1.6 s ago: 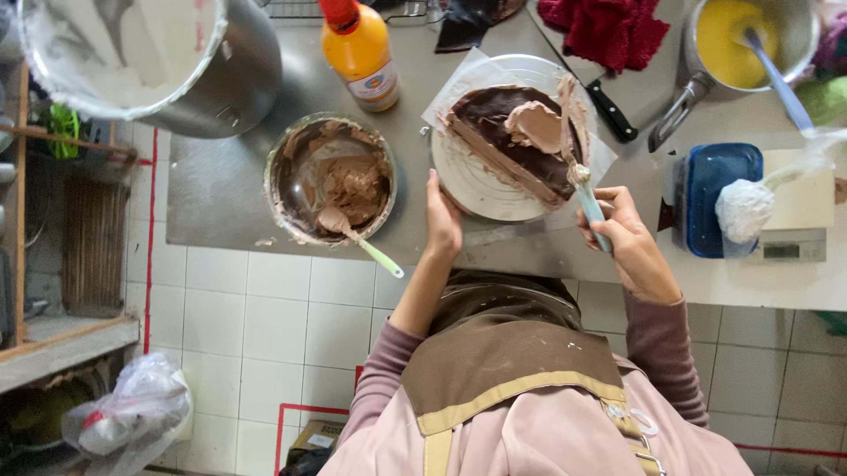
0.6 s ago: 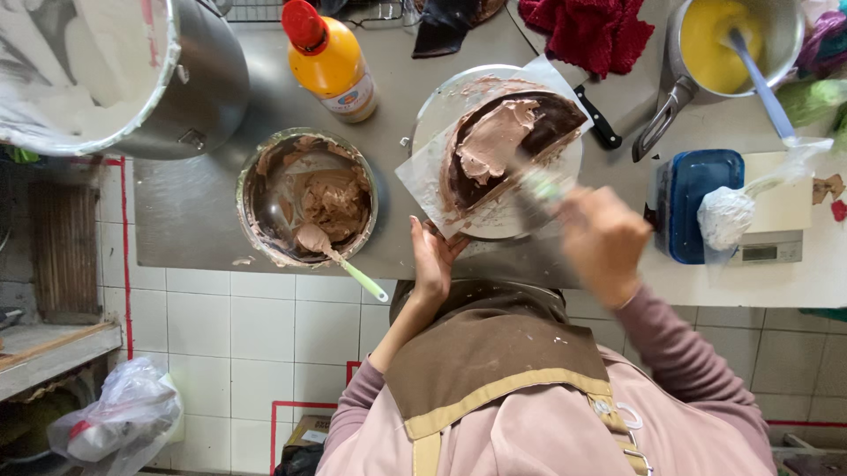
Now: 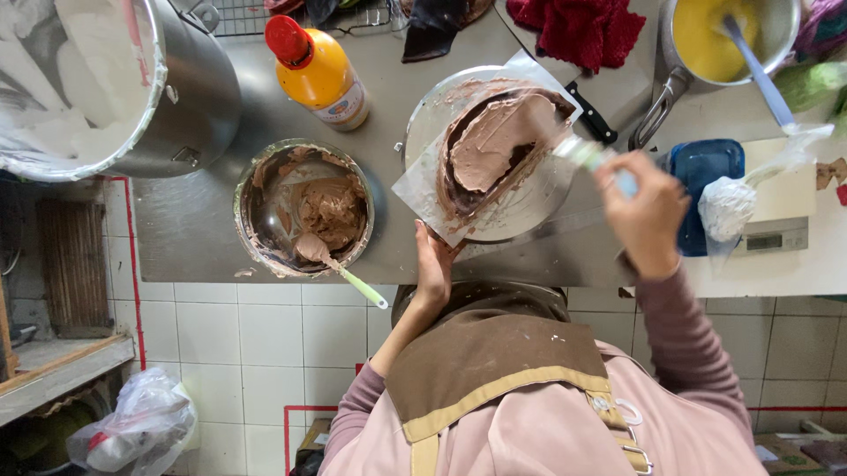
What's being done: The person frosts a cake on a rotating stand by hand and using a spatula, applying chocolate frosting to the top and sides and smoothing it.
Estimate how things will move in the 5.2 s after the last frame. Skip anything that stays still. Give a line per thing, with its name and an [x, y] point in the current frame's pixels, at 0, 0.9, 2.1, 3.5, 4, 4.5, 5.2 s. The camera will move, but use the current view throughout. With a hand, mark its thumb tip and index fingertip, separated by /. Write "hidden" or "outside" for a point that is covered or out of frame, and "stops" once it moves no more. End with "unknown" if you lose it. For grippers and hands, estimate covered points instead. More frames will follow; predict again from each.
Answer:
blue-handled offset spatula: [577, 149] [563, 164] [552, 169] [509, 182] [529, 146] [572, 125] [514, 210]
left hand: [416, 224]/[447, 205] [411, 221]/[438, 202] [414, 222]/[443, 204] [404, 215]/[431, 196] [413, 218]/[441, 203] stops
right hand: [591, 174]/[599, 175] [586, 180]/[597, 178] [580, 185]/[592, 185] [537, 189]/[545, 186] [544, 164]/[560, 170] [584, 136]/[601, 137] [537, 222]/[548, 218]

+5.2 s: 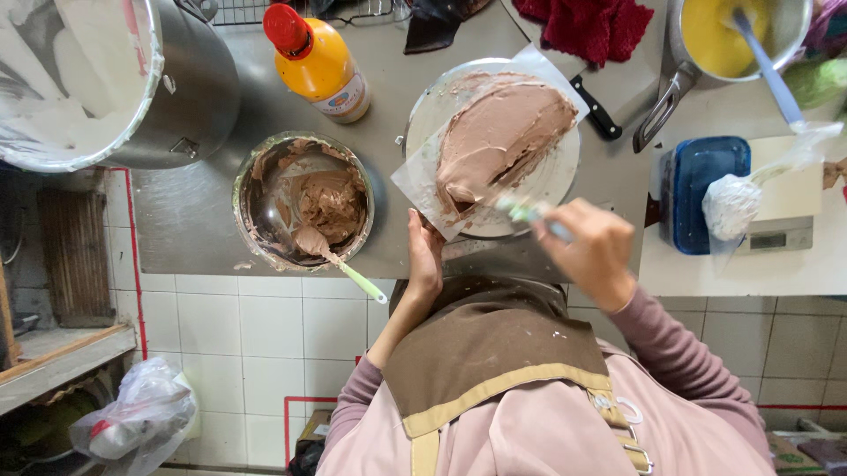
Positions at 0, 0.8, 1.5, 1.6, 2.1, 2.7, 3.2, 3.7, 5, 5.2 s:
blue-handled offset spatula: [516, 209] [559, 146] [520, 200] [541, 178] [536, 187] [567, 156] [512, 166] [508, 159] [363, 214] [361, 216]
left hand: [410, 213]/[441, 196] [402, 213]/[424, 190] [403, 214]/[431, 195] [403, 215]/[431, 196] [405, 214]/[434, 195] [407, 214]/[436, 197] [407, 214]/[431, 191] [407, 213]/[430, 191] [300, 298]/[289, 272] [301, 280]/[291, 255]
right hand: [539, 221]/[551, 217] [580, 161]/[594, 157] [539, 221]/[552, 222] [561, 198]/[575, 200] [556, 207]/[569, 208] [584, 175]/[600, 179] [530, 177]/[542, 175] [528, 173]/[540, 173] [383, 234]/[381, 214] [383, 253]/[372, 213]

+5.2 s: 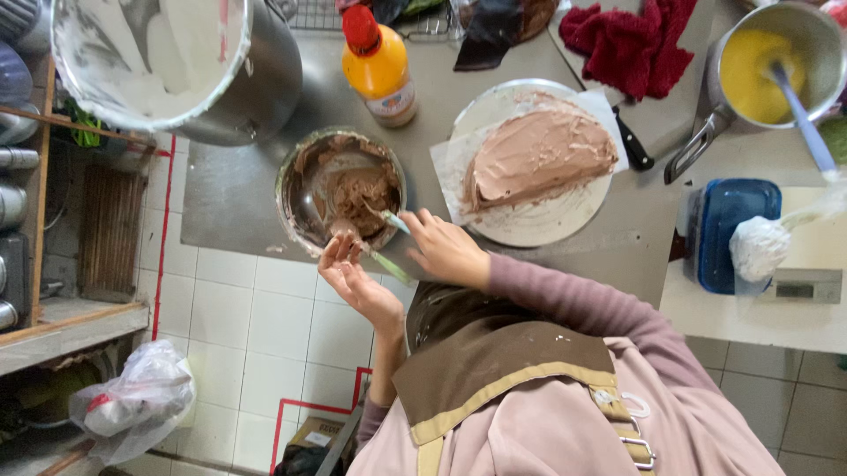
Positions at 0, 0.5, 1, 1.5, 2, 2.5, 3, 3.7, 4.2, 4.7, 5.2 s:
blue-handled offset spatula: [390, 218] [408, 216] stops
dark half-round crepe layer: [486, 37] [486, 37] [492, 11] outside outside [558, 104] [541, 139] [536, 152] [535, 156] [537, 153] [559, 144]
left hand: [335, 265]/[327, 242] [442, 103]/[446, 83] [467, 65]/[470, 51] [501, 2]/outside outside [505, 104]/[503, 84] [494, 155]/[484, 165] [492, 172]/[482, 170] [488, 180]/[480, 155] [543, 206]/[531, 150] [311, 268]/[293, 267]
right hand: [410, 254]/[405, 214] outside outside outside [569, 13]/[537, 1] [612, 100]/[597, 77] [588, 123]/[584, 115] [585, 140]/[601, 131] [593, 145]/[618, 138] [544, 181]/[547, 136] [399, 299]/[387, 274]

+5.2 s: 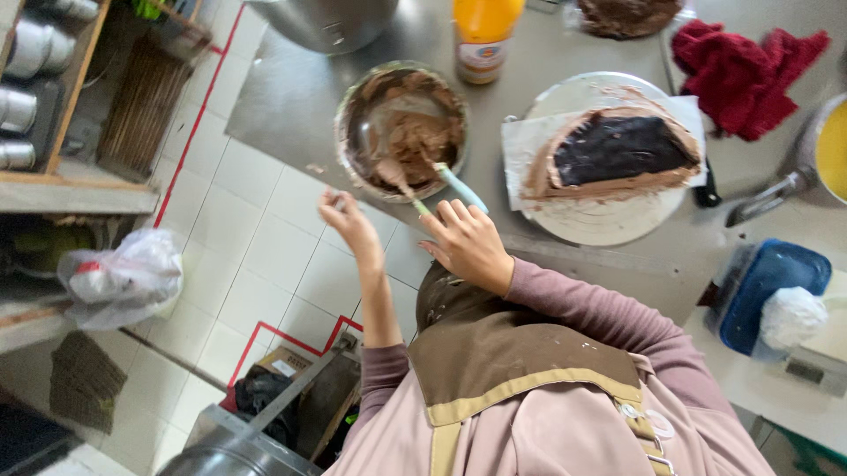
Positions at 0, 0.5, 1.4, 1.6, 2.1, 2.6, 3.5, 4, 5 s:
blue-handled offset spatula: [446, 175] [446, 175] [446, 175] [446, 175] [446, 175] [446, 175] [467, 175] [654, 188] [651, 206]
green-handled silicone spatula: [416, 201] [430, 169] [405, 174] [410, 174] [652, 198] [565, 192] [426, 190] stops
dark half-round crepe layer: [622, 148] [622, 148] [622, 148] [622, 148] [622, 148] [622, 148] [622, 148] [617, 158] [580, 184]
left hand: [339, 192]/[321, 185] [379, 193]/[375, 191] [400, 209]/[396, 206] [396, 208]/[393, 202] [387, 215]/[396, 211] [386, 214]/[393, 200] [391, 221]/[398, 217] [504, 188]/[525, 191] [483, 181]/[511, 176]
right hand: [424, 245]/[422, 216] [453, 196]/[452, 187] [416, 175]/[418, 171] [436, 192]/[430, 180] [650, 234]/[658, 234] [590, 224]/[585, 222] [482, 195]/[491, 181] [665, 216]/[672, 204] [672, 235]/[678, 218]

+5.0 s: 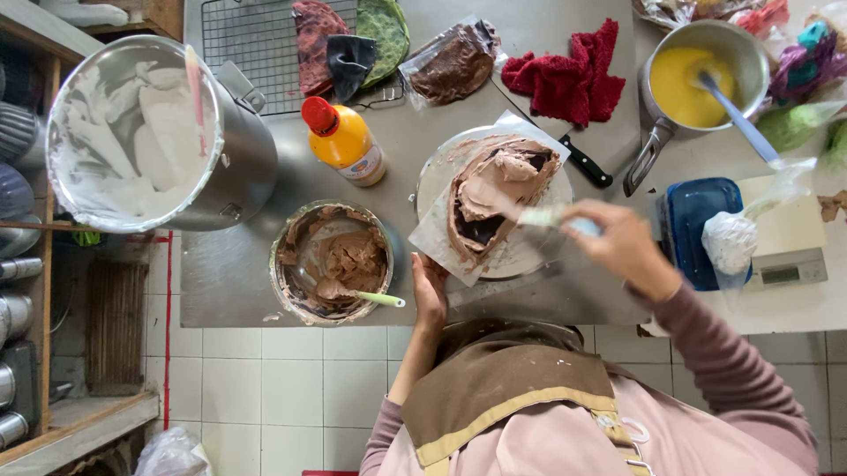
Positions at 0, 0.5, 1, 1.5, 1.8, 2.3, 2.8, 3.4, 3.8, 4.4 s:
blue-handled offset spatula: [536, 217] [567, 178] [557, 195] [550, 171] [543, 163] [538, 173] [559, 160] [519, 196] [529, 188] [502, 219]
dark half-round crepe layer: [487, 218] [483, 225] [482, 227] [483, 225] [482, 226] [482, 227] [482, 224] [480, 227] [477, 229] [472, 229]
right hand: [565, 231]/[562, 215] [583, 191]/[593, 195] [570, 210]/[577, 203] [566, 180]/[571, 171] [555, 170]/[567, 171] [551, 183]/[563, 186] [573, 173]/[584, 168] [534, 201]/[543, 198] [545, 199]/[557, 197] [523, 227]/[526, 220]

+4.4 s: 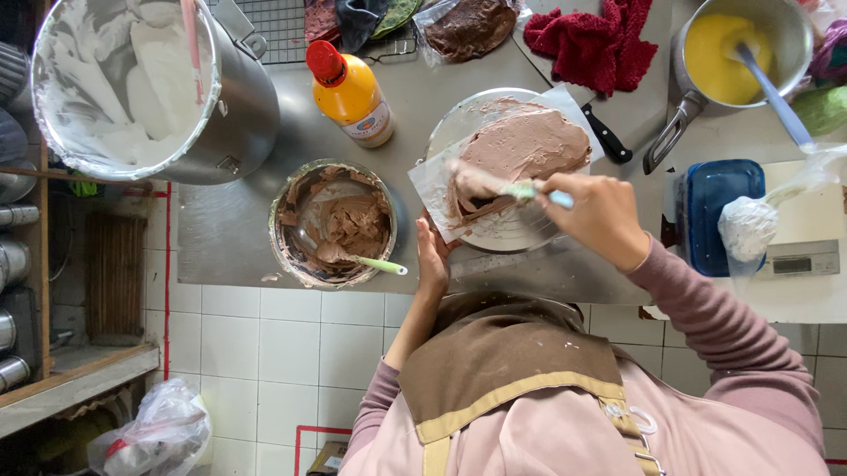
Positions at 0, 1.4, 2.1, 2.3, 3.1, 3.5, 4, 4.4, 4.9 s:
blue-handled offset spatula: [517, 190] [546, 186] [530, 222] [585, 159] [552, 167] [564, 146] [551, 173] [547, 158] [542, 204]
left hand: [418, 221]/[433, 200] [420, 226]/[430, 202] [425, 226]/[438, 210] [425, 226]/[439, 211] [431, 226]/[457, 219] [435, 223]/[469, 225] [435, 222]/[469, 225] [430, 225]/[458, 220] [420, 224]/[444, 213]
right hand: [539, 200]/[543, 193] [558, 205]/[571, 206] [548, 235]/[554, 229] [601, 175]/[612, 173] [569, 182]/[576, 179] [579, 159]/[589, 162] [571, 188]/[579, 180] [565, 169]/[571, 168] [573, 212]/[573, 198]

